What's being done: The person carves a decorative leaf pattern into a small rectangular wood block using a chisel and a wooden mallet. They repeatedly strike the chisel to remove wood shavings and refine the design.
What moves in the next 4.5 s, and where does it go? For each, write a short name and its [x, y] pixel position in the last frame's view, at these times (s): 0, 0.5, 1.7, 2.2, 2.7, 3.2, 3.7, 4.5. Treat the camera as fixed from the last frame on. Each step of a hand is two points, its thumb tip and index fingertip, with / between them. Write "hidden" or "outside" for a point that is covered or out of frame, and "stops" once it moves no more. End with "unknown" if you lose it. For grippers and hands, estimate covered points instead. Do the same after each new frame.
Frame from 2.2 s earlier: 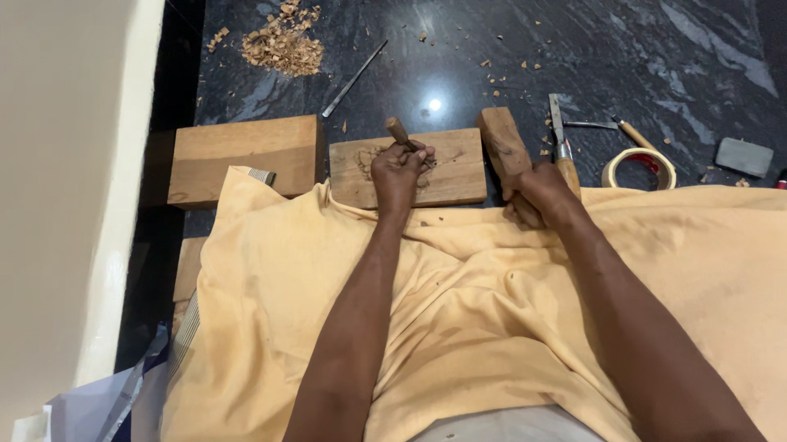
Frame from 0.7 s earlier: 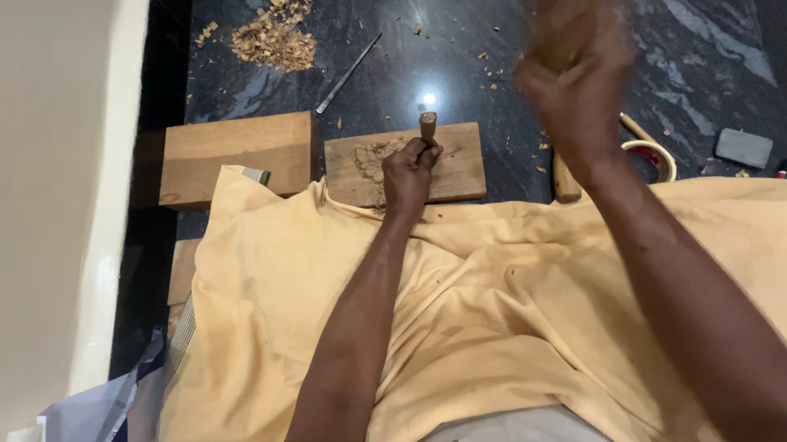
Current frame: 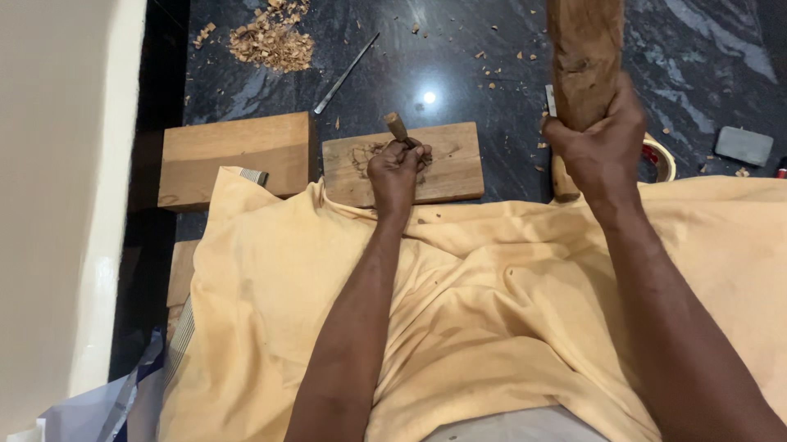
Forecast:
wooden block mallet: [585, 64] [459, 101] [561, 45] [557, 73] [539, 78] [556, 75] [490, 80] [546, 83]
small wooden-handled carving chisel: [401, 133] [422, 137] [419, 133] [392, 137] [397, 137] [399, 136] [421, 145] [397, 138]
right hand: [547, 118]/[584, 79] [513, 97]/[515, 82] [514, 82]/[542, 47] [549, 134]/[579, 104] [531, 138]/[557, 109] [530, 128]/[559, 84] [523, 127]/[535, 92] [533, 149]/[562, 116]

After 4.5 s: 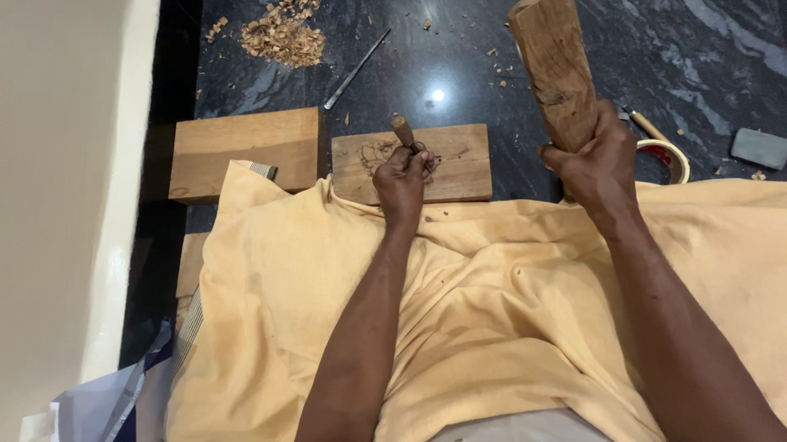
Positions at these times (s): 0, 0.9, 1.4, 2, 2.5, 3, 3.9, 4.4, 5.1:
wooden block mallet: [559, 81] [445, 109] [574, 79] [631, 33] [540, 82] [559, 92] [576, 93] [580, 69] [441, 86]
small wooden-handled carving chisel: [406, 136] [412, 141] [399, 145] [419, 138] [397, 151] [404, 150] [393, 150] [407, 144] [415, 146]
right hand: [544, 149]/[574, 116] [507, 104]/[504, 91] [553, 150]/[585, 115] [553, 60]/[591, 45] [540, 149]/[570, 115] [550, 157]/[579, 128] [560, 167]/[587, 132] [542, 130]/[587, 99] [494, 126]/[501, 91]

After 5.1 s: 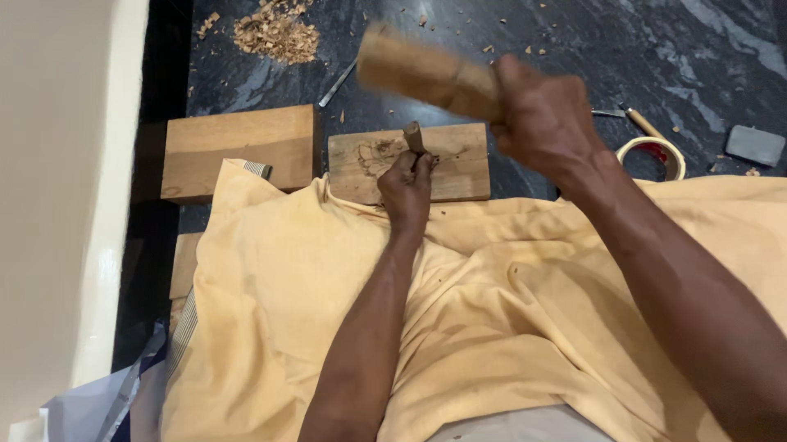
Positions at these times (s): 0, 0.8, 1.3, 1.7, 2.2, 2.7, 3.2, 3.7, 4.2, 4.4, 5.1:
wooden block mallet: [443, 81] [549, 51] [536, 76] [551, 71] [463, 119] [548, 78] [563, 49] [535, 65] [586, 67] [592, 57] [470, 80]
small wooden-handled carving chisel: [416, 142] [431, 139] [413, 140] [416, 138] [432, 144] [400, 133] [423, 130] [387, 133] [406, 129] [408, 130] [433, 131]
left hand: [426, 156]/[428, 155] [437, 155]/[441, 155] [428, 150]/[433, 150] [428, 150]/[433, 148] [437, 153]/[441, 150] [424, 148]/[424, 142] [431, 149]/[436, 145] [409, 143]/[410, 137] [425, 146]/[428, 137] [425, 146]/[430, 139] [436, 148]/[443, 140]
right hand: [496, 122]/[503, 86] [531, 97]/[574, 67] [545, 145]/[577, 112] [550, 137]/[585, 106] [528, 132]/[528, 121] [548, 151]/[585, 121] [526, 99]/[574, 66] [530, 139]/[563, 100] [551, 135]/[589, 97] [546, 121]/[592, 77] [509, 116]/[516, 80]

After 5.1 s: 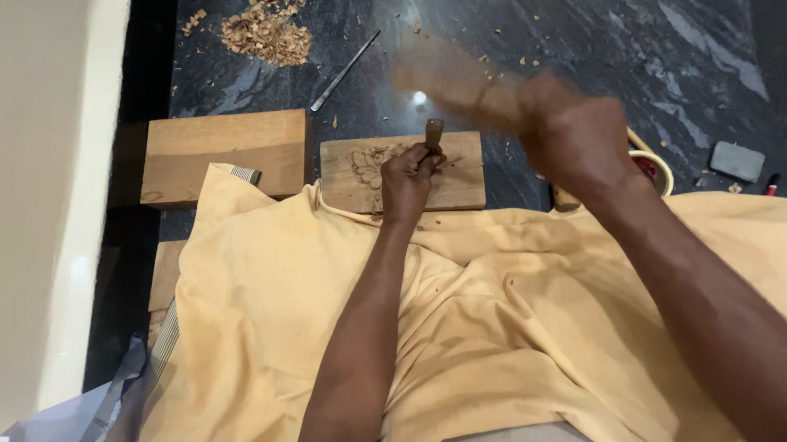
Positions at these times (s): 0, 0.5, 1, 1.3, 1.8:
wooden block mallet: [477, 91] [520, 152] stops
small wooden-handled carving chisel: [433, 139] [399, 132] [414, 136] [416, 137] [421, 138]
left hand: [434, 156]/[442, 149] [418, 149]/[420, 144] [433, 155]/[434, 151] [436, 156]/[436, 152] [438, 156]/[440, 153]
right hand: [513, 128]/[524, 94] [508, 211]/[521, 190] stops

